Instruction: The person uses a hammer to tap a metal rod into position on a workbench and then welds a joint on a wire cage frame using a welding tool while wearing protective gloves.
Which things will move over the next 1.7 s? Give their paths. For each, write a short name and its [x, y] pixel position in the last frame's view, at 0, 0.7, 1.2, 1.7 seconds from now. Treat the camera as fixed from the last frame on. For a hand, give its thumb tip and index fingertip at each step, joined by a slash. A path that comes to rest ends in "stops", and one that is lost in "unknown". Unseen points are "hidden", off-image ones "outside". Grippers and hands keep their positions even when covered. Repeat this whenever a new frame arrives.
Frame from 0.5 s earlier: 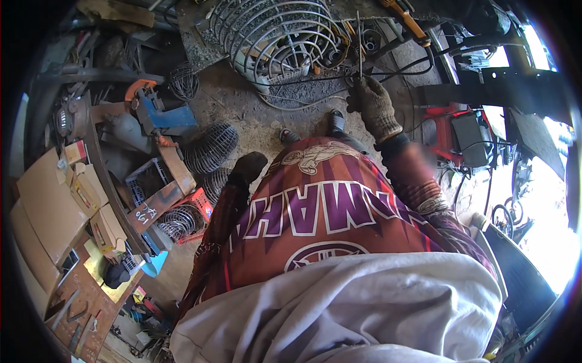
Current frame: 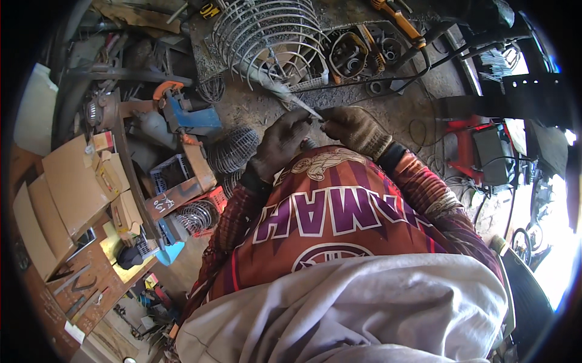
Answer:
thin metal rod: [306, 107] [285, 177] [280, 164] [266, 186]
left hand: [303, 126]/[307, 117] [291, 199]/[288, 196] [286, 187]/[282, 185] [267, 206]/[265, 204]
right hand: [326, 126]/[321, 118] [393, 148]/[394, 150] [393, 147]/[394, 150] [365, 154]/[367, 160]

